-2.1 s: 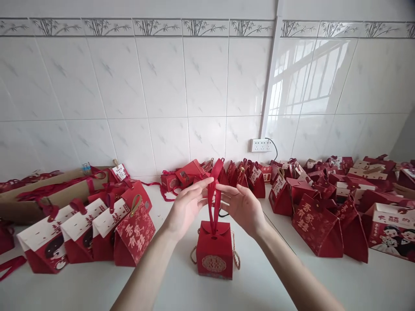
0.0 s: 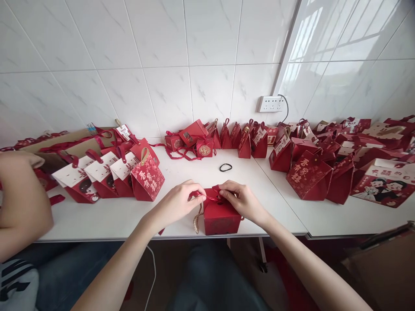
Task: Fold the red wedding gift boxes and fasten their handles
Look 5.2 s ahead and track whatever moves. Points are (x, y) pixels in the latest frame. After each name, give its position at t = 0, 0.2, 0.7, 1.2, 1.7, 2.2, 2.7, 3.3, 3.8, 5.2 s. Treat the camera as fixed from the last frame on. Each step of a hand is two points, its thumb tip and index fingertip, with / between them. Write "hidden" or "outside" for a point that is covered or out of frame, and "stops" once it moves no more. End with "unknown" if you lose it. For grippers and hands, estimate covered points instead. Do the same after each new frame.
left hand: (205, 197)/(205, 200) (209, 199)/(208, 195) (209, 193)/(209, 199) (221, 180)/(221, 184) (214, 196)/(216, 197) (218, 189)/(221, 200) (218, 190)/(220, 203) (213, 194)/(213, 200) (203, 202)/(203, 207) (208, 200)/(201, 210)
right hand: (219, 190)/(217, 198) (220, 192)/(222, 189) (218, 193)/(216, 192) (219, 196)/(218, 202) (221, 191)/(222, 193) (221, 188)/(223, 192) (227, 196)/(222, 196) (238, 199)/(227, 200) (249, 206)/(235, 206) (238, 202)/(247, 212)

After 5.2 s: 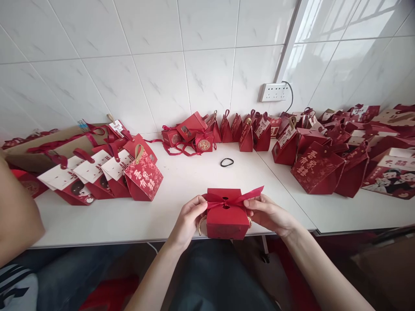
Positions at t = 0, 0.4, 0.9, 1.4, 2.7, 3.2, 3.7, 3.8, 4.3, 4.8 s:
red gift box with ribbon bow and rope handles: (226, 213) (227, 213) (222, 213) (217, 211) (206, 211) (207, 214) (208, 212) stops
left hand: (210, 201)/(202, 211) (209, 201)/(202, 212) (219, 214)/(203, 185) (206, 214)/(205, 208) (207, 223)/(207, 230) (196, 209)/(204, 208) (208, 217)/(213, 210) (208, 217)/(213, 206) (209, 216)/(215, 200) (208, 216)/(216, 198)
right hand: (243, 202)/(253, 211) (247, 203)/(252, 212) (260, 198)/(241, 193) (239, 211)/(236, 201) (225, 215)/(226, 214) (231, 218)/(225, 216) (234, 214)/(229, 209) (235, 214)/(229, 207) (236, 213)/(228, 204) (236, 219)/(231, 220)

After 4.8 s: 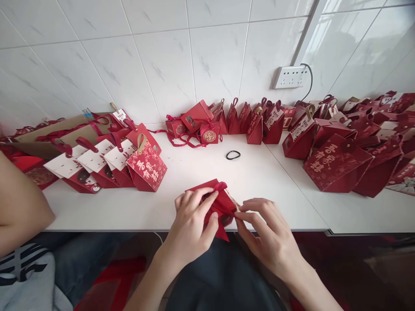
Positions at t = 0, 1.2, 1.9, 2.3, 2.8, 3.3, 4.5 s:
left hand: (212, 211)/(220, 193) (175, 205)/(183, 213) (191, 204)/(186, 224) (193, 205)/(194, 220) (199, 207)/(203, 213) (194, 213)/(186, 234) (206, 199)/(198, 206)
right hand: (242, 216)/(237, 217) (220, 183)/(236, 199) (221, 187)/(234, 203) (224, 188)/(238, 203) (218, 207)/(217, 193) (205, 217)/(204, 197) (235, 216)/(238, 209)

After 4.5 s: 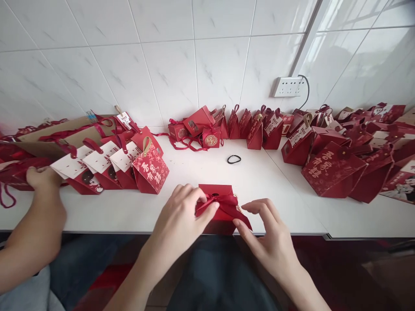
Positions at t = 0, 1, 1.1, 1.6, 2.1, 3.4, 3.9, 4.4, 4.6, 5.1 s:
left hand: (210, 200)/(203, 207) (208, 220)/(210, 228) (208, 222)/(211, 230) (210, 217)/(210, 225) (209, 219)/(211, 227) (208, 239)/(214, 240) (210, 266)/(222, 259) (209, 195)/(214, 194) (211, 198)/(217, 195) (214, 197)/(216, 197)
right hand: (238, 217)/(241, 211) (246, 220)/(243, 223) (246, 220)/(243, 223) (242, 224)/(239, 228) (245, 223)/(243, 229) (230, 242)/(230, 255) (210, 222)/(219, 244) (211, 226)/(218, 247) (210, 225)/(214, 243) (212, 232)/(219, 248)

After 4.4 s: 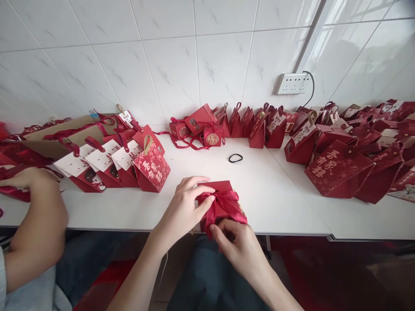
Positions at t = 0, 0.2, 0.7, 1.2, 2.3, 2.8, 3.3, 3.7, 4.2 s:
red gift box with ribbon bow and rope handles: (219, 205) (219, 205) (220, 206) (220, 206) (219, 208) (220, 208) (223, 208) (224, 212) (229, 211)
left hand: (210, 195)/(215, 193) (212, 197)/(218, 194) (215, 196)/(217, 196) (215, 195)/(215, 199) (201, 194)/(193, 212) (200, 195)/(198, 212) (209, 204)/(207, 217) (201, 226)/(196, 242) (208, 204)/(202, 213)
right hand: (212, 226)/(219, 246) (211, 224)/(214, 242) (212, 231)/(219, 247) (215, 239)/(225, 250) (228, 183)/(238, 199) (233, 184)/(240, 200) (246, 211)/(238, 180) (232, 231)/(232, 180) (234, 231)/(254, 185)

